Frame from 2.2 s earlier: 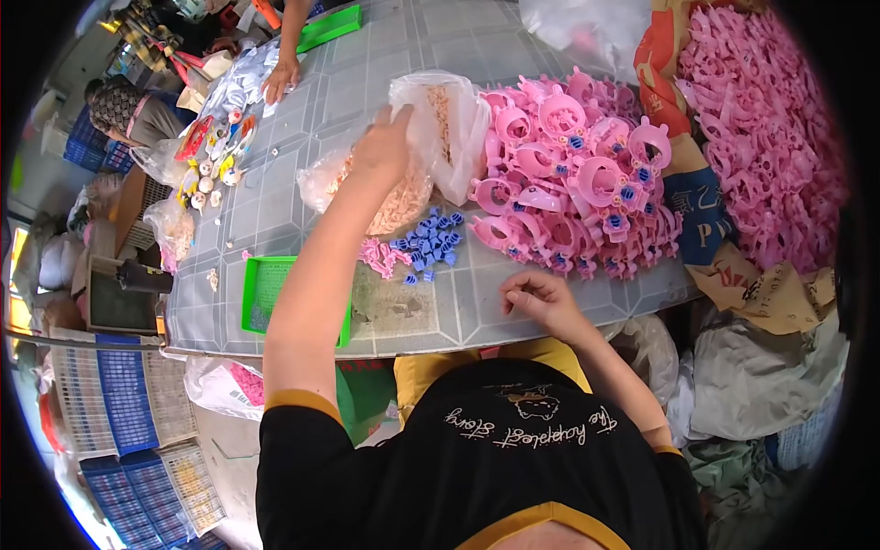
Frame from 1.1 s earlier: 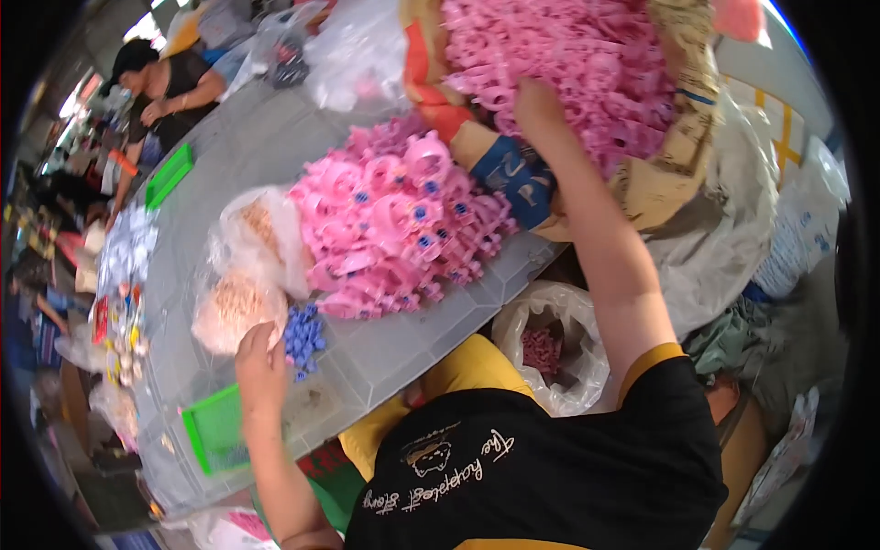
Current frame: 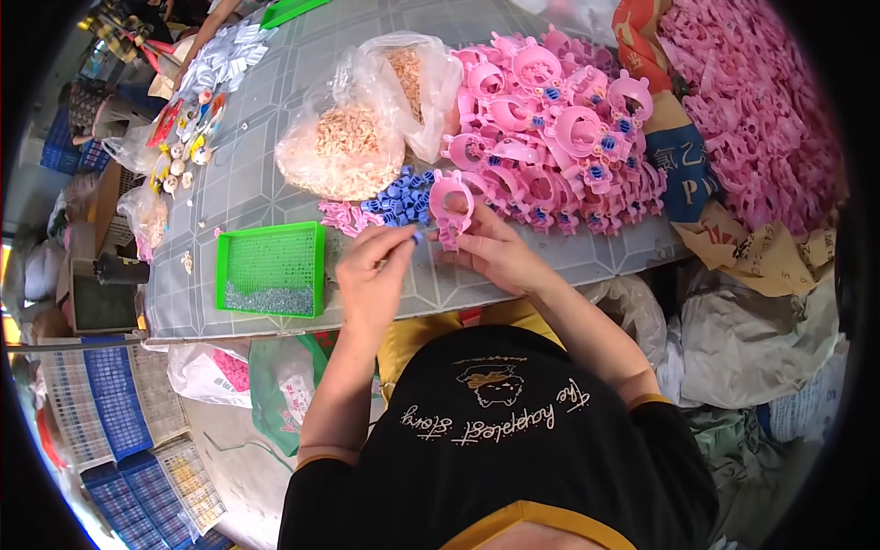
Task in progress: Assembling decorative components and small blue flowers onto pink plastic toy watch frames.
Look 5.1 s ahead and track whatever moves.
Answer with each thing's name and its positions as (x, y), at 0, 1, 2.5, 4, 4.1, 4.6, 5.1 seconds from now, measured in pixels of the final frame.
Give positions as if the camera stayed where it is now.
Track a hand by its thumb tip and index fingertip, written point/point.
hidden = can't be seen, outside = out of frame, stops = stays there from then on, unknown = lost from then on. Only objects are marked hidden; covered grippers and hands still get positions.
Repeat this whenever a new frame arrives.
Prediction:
pink toy watch frame: (451, 206) (440, 216) (445, 193) (434, 211) (427, 223) (422, 235) (432, 218)
small blue plastic flower: (418, 235) (444, 242) (453, 218) (443, 235) (441, 245) (437, 255) (443, 237)
left hand: (401, 243)/(402, 228) (348, 139)/(346, 133) (433, 221)/(432, 208) (417, 168)/(415, 162) (396, 105)/(397, 98) (403, 94)/(404, 94) (412, 205)/(411, 195)
right hand: (458, 236)/(442, 203) (452, 243)/(439, 222) (464, 223)/(455, 192) (456, 233)/(445, 213) (452, 239)/(438, 222) (446, 252)/(434, 238) (457, 222)/(429, 217)

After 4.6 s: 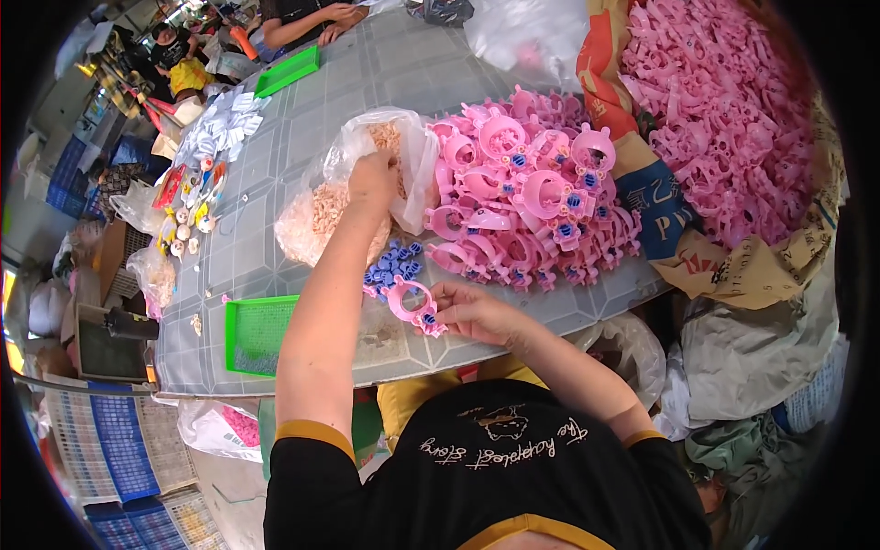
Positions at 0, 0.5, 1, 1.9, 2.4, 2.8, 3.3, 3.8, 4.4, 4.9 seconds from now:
pink toy watch frame: (413, 302) (420, 288) (433, 308) (436, 306) (449, 303) (450, 352) (442, 379) (440, 381) (449, 328) (441, 340)
small blue plastic flower: (428, 320) (431, 303) (436, 311) (448, 315) (454, 317) hidden hidden hidden hidden hidden
small beige plastic peg: hidden (417, 277) (430, 295) hidden hidden hidden hidden hidden hidden hidden
small pink plastic clip: hidden hidden hidden hidden hidden (410, 322) (444, 332) (442, 331) (442, 322) (441, 315)
left hand: (389, 168)/(390, 167) (399, 279)/(398, 270) (418, 302)/(422, 290) (335, 300)/(338, 292) (354, 311)/(353, 302) (412, 325)/(406, 310) (432, 338)/(432, 326) (435, 344)/(438, 334) (362, 288)/(364, 276) (379, 297)/(369, 280)
right hand: (435, 317)/(424, 304) (443, 289)/(419, 286) (448, 288)/(421, 295) (436, 321)/(432, 312) (448, 325)/(449, 299) (457, 352)/(462, 333) (463, 371)/(456, 359) (459, 368)/(451, 358) (461, 343)/(448, 309) (476, 352)/(459, 339)

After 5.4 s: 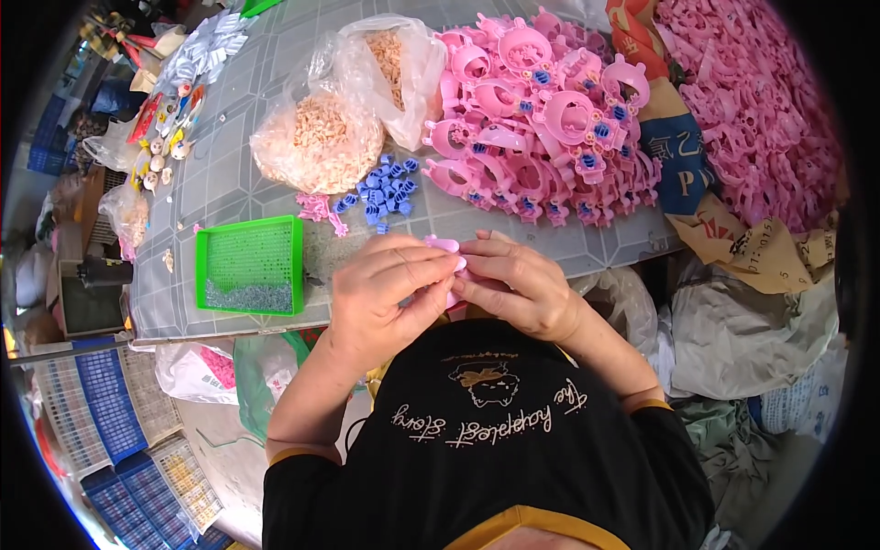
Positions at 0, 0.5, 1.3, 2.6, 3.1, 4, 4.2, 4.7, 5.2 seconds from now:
pink toy watch frame: (445, 268) (486, 151) hidden hidden hidden hidden hidden hidden hidden
pink toy watch frame: hidden hidden hidden (450, 239) (418, 203) (429, 196) (407, 197) (418, 193) (415, 182)
small blue plastic flower: hidden hidden hidden hidden (411, 228) (426, 219) (423, 223) (428, 217) (426, 209)
left hand: (443, 275)/(454, 259) (424, 242)/(395, 191) (426, 268)/(427, 259) (335, 210)/(332, 196) (404, 235)/(397, 229) (413, 211)/(390, 180) (326, 133)/(322, 122) (330, 117)/(328, 118) (394, 217)/(393, 199)
right hand: (476, 300)/(456, 279) (533, 175)/(528, 151) (581, 24)/(587, 22) (459, 224)/(445, 213) (422, 237)/(417, 173) (433, 229)/(417, 186) (436, 213)/(414, 180) (440, 214)/(422, 178) (440, 201)/(419, 174)

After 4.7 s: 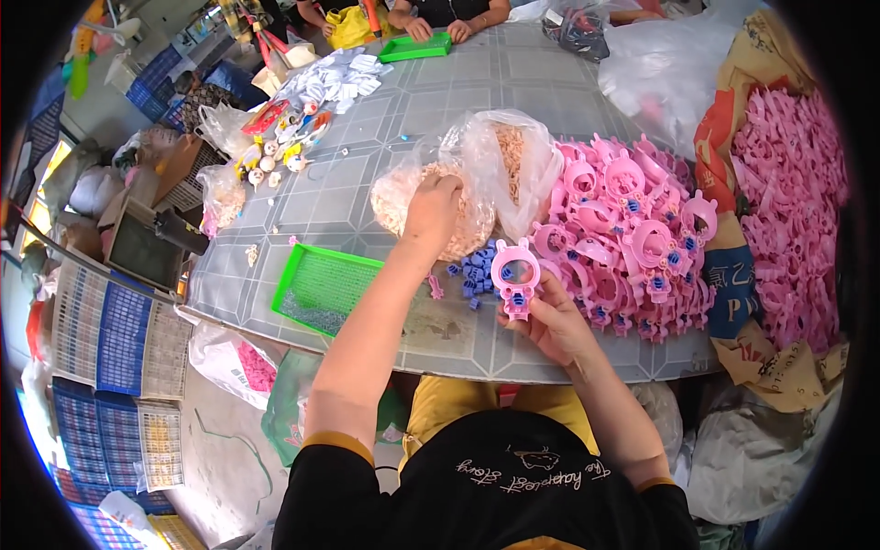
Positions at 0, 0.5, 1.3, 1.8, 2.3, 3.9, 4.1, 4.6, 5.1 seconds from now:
pink toy watch frame: (516, 276) (516, 266) (515, 269) (520, 272) (527, 261) (507, 275) (507, 271) (514, 292) (507, 290)
small blue plastic flower: (518, 298) (519, 291) (518, 294) (523, 296) (531, 286) (516, 300) (514, 295) (518, 306) (514, 316)
small beige plastic peg: hidden (503, 286) (508, 288) hidden hidden hidden hidden hidden (502, 311)
small beige plastic peg: hidden hidden hidden hidden hidden hidden (510, 266) (517, 287) (523, 305)
left hand: (454, 187)/(451, 187) (495, 290)/(499, 275) (504, 296)/(504, 277) (513, 293)/(514, 285) (521, 285)/(522, 274) (498, 187)/(498, 179) (492, 263)/(492, 251) (508, 300)/(520, 289) (474, 274)/(487, 258)
right hand: (530, 298)/(521, 264) (533, 288)/(520, 260) (527, 297)/(517, 270) (528, 302)/(528, 283) (541, 282)/(532, 265) (531, 290)/(509, 272) (529, 294)/(508, 272) (535, 296)/(511, 285) (530, 311)/(508, 291)

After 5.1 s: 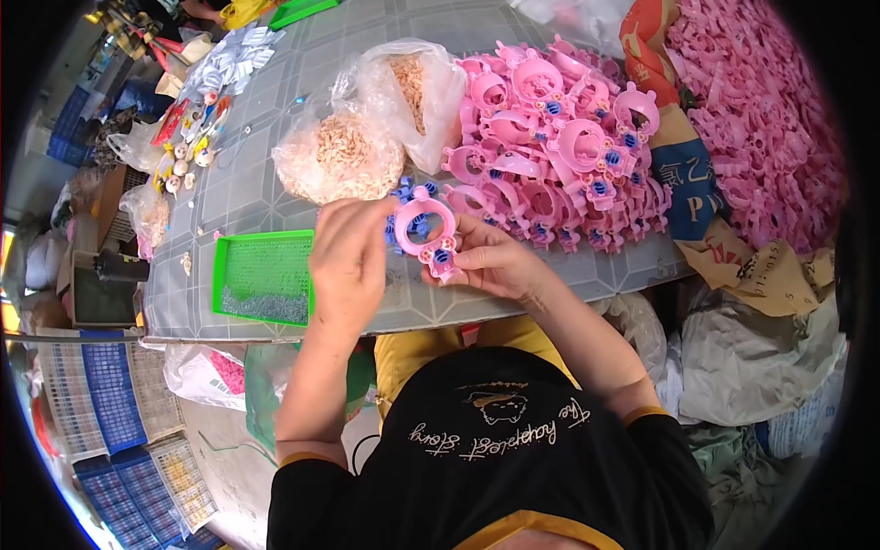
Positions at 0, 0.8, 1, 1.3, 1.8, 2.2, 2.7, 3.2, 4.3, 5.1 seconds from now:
pink toy watch frame: (426, 231) (471, 261) (484, 256) (479, 261) (470, 330) (459, 337) (447, 328) (462, 271) (458, 286) (617, 100)
small blue plastic flower: (441, 257) hidden hidden hidden hidden hidden hidden (480, 288) hidden hidden
small pink plastic clip: hidden hidden hidden hidden (431, 261) (458, 280) hidden hidden (454, 266) hidden
left hand: (381, 224)/(389, 203) (334, 235)/(337, 224) (354, 238)/(350, 233) (368, 240)/(361, 239) (403, 268)/(411, 245) (437, 290)/(450, 267) (436, 284)/(442, 261) (353, 223)/(354, 217) (453, 299)/(462, 284) (436, 286)/(439, 275)
right hand: (457, 249)/(430, 232) (465, 277)/(470, 269) (476, 276)/(480, 262) (474, 284)/(482, 240) (478, 309)/(481, 302) (477, 323)/(474, 312) (470, 319)/(459, 304) (480, 285)/(464, 246) (483, 316)/(464, 302) (627, 119)/(639, 101)

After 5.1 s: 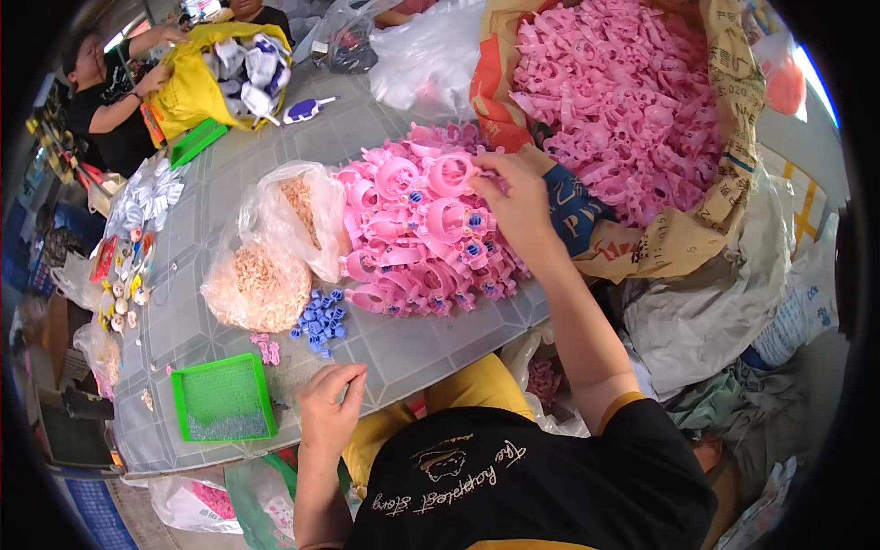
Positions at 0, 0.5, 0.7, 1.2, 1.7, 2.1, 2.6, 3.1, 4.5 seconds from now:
pink toy watch frame: hidden hidden hidden (421, 290) (343, 324) (347, 314) (341, 308) (342, 314) (335, 317)
left hand: (358, 378)/(357, 369) (360, 381)/(360, 374) (380, 383)/(379, 374) (369, 361)/(360, 341) (361, 366)/(341, 341) (262, 362)/(257, 350) (291, 344)/(289, 333) (340, 336)/(325, 336) (263, 292)/(263, 286)
right hand: (472, 182)/(478, 161) (555, 145)/(553, 138) (567, 141)/(572, 138) (437, 253)/(412, 249) (355, 344)/(340, 317) (358, 325)/(339, 315) (356, 329)/(338, 307) (352, 344)/(333, 311) (351, 334)/(335, 321)

